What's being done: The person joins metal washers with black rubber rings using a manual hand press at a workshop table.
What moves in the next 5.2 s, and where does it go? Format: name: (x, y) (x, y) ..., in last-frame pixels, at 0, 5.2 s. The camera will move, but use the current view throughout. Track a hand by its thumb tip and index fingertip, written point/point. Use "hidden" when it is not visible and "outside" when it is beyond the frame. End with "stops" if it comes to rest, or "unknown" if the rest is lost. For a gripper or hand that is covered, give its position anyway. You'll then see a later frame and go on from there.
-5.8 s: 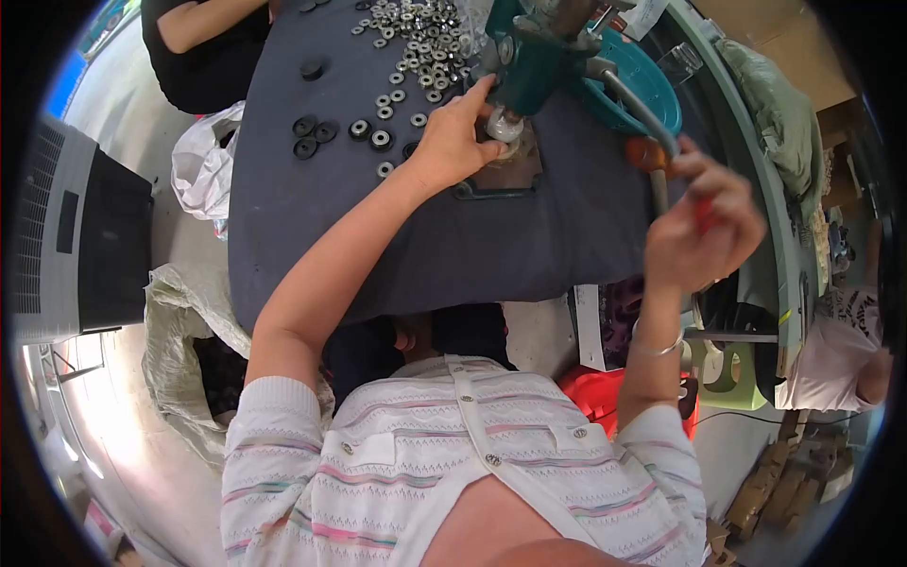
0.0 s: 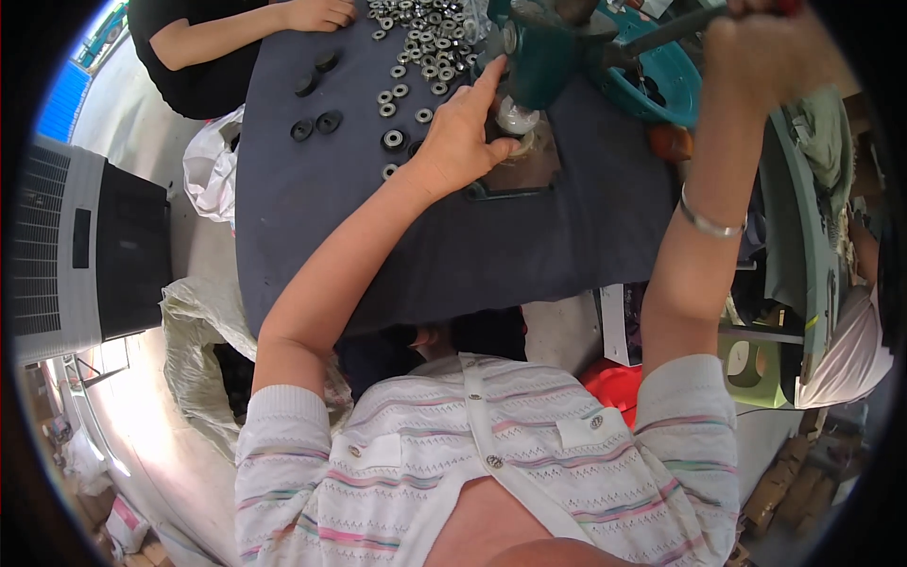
metal press lever with red grip: (683, 27) (665, 136)

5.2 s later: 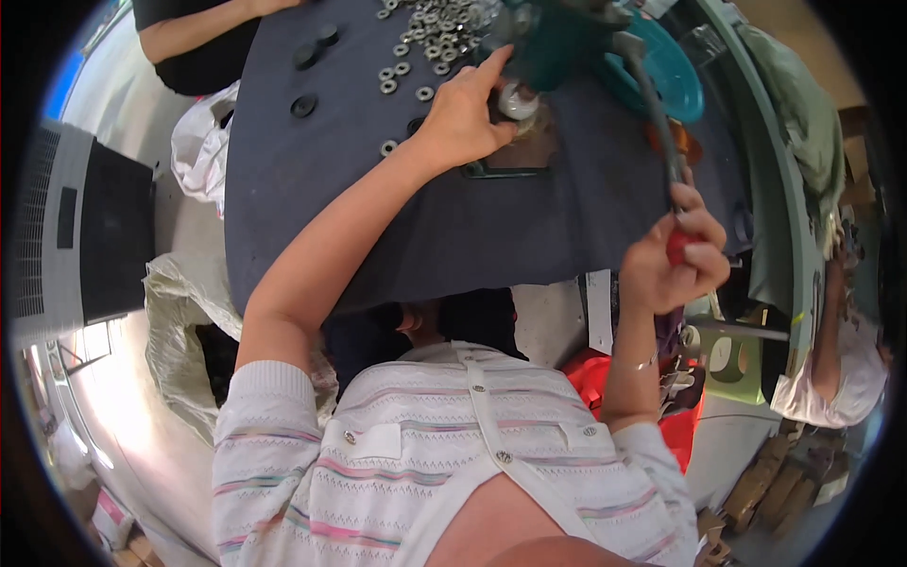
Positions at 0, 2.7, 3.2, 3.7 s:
metal press lever with red grip: (663, 130) hidden hidden outside
left hand: (509, 135)/(505, 59) (416, 143)/(423, 124) (426, 142)/(432, 128) (457, 163)/(455, 132)

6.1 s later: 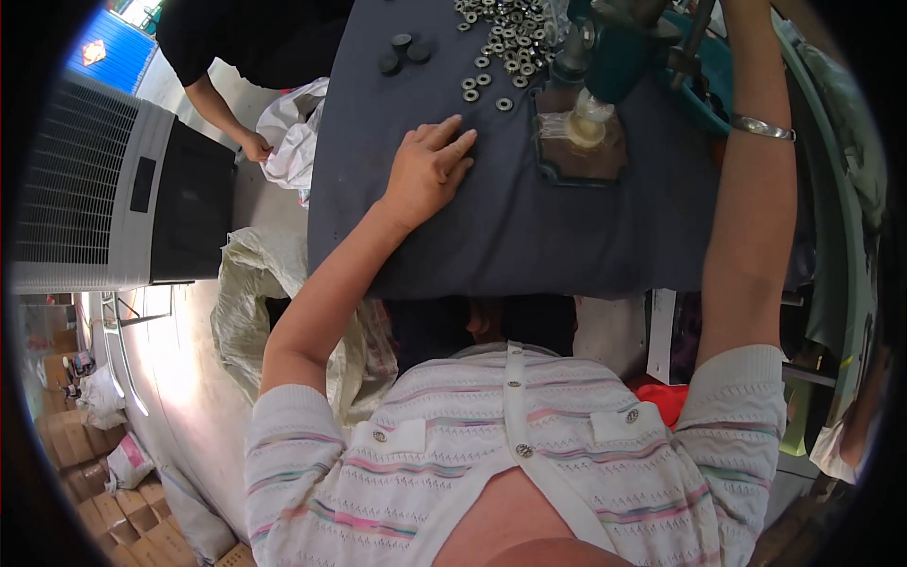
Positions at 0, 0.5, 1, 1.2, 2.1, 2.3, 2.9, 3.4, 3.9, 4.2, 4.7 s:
metal press lever with red grip: hidden (705, 13) (699, 26) (699, 26) (705, 118) (751, 83) (707, 11) outside outside (705, 17) (707, 16)
black rubber ring: hidden (468, 136) (569, 125) (579, 121) (559, 117) (571, 120) hidden hidden hidden hidden hidden
black rubber ring: (388, 64) (388, 64) (388, 64) (388, 64) (388, 64) (388, 64) (388, 64) (383, 64) (422, 90) (561, 123) (579, 119)
left hand: (464, 162)/(471, 125) (469, 154)/(468, 91) (561, 140)/(563, 68) (573, 135)/(572, 63) (577, 135)/(560, 61) (578, 134)/(564, 71) (296, 202)/(281, 174) (396, 76)/(370, 40) (430, 101)/(402, 46) (559, 141)/(555, 65) (582, 134)/(574, 59)

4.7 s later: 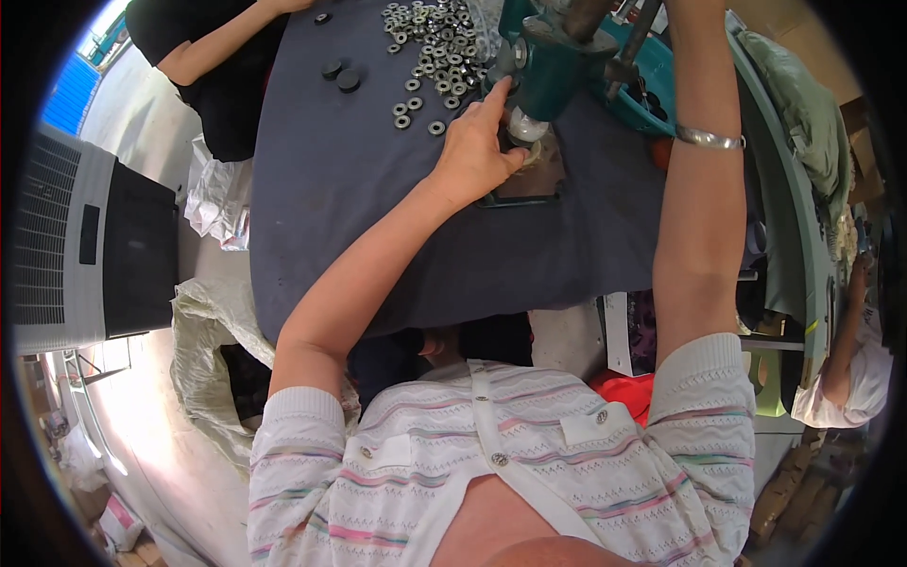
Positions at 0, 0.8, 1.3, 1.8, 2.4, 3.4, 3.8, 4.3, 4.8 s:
metal press lever with red grip: (645, 21) (647, 144) (663, 154) (659, 152) (659, 148) (679, 138) (655, 150) (684, 33) (626, 16)
black rubber ring: (513, 137) hidden hidden hidden hidden (511, 139) (501, 137) (494, 136) hidden
left hand: (517, 151)/(506, 76) (504, 156)/(492, 85) (498, 148)/(495, 88) (499, 143)/(496, 85) (501, 147)/(499, 88) (516, 152)/(508, 90) (517, 149)/(504, 86) (508, 151)/(495, 90) (533, 165)/(539, 138)

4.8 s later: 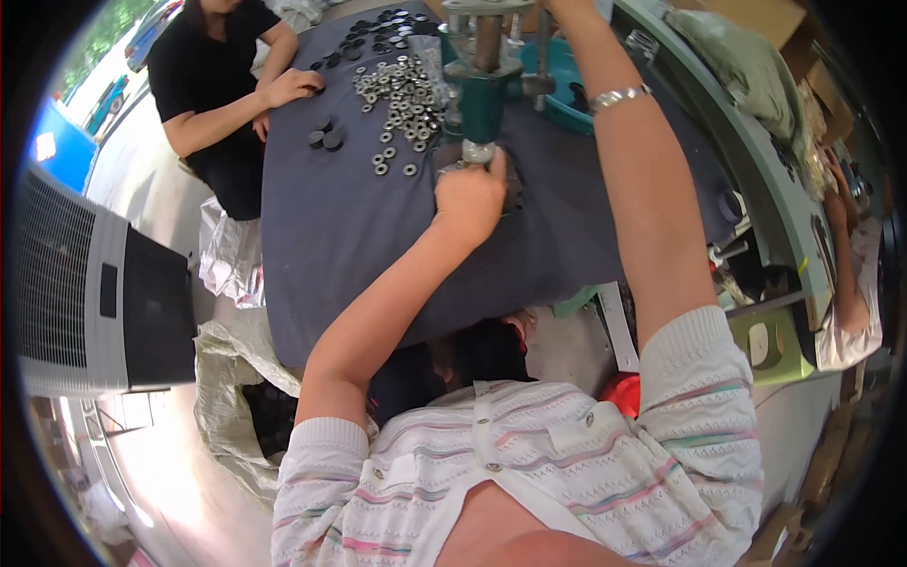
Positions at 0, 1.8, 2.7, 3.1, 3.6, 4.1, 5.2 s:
metal press lever with red grip: (544, 35) outside outside (552, 39) (555, 46) (584, 77) (564, 35)
black rubber ring: (333, 140) (350, 126) (329, 150) (426, 169) (480, 166) (477, 167) (218, 343)
left hand: (498, 185)/(499, 160) (348, 135)/(344, 138) (339, 153)/(333, 149) (429, 183)/(411, 137) (487, 180)/(465, 125) (490, 176)/(465, 122) (235, 327)/(222, 310)
right hand: outside outside outside outside outside (693, 59)/(677, 43) outside

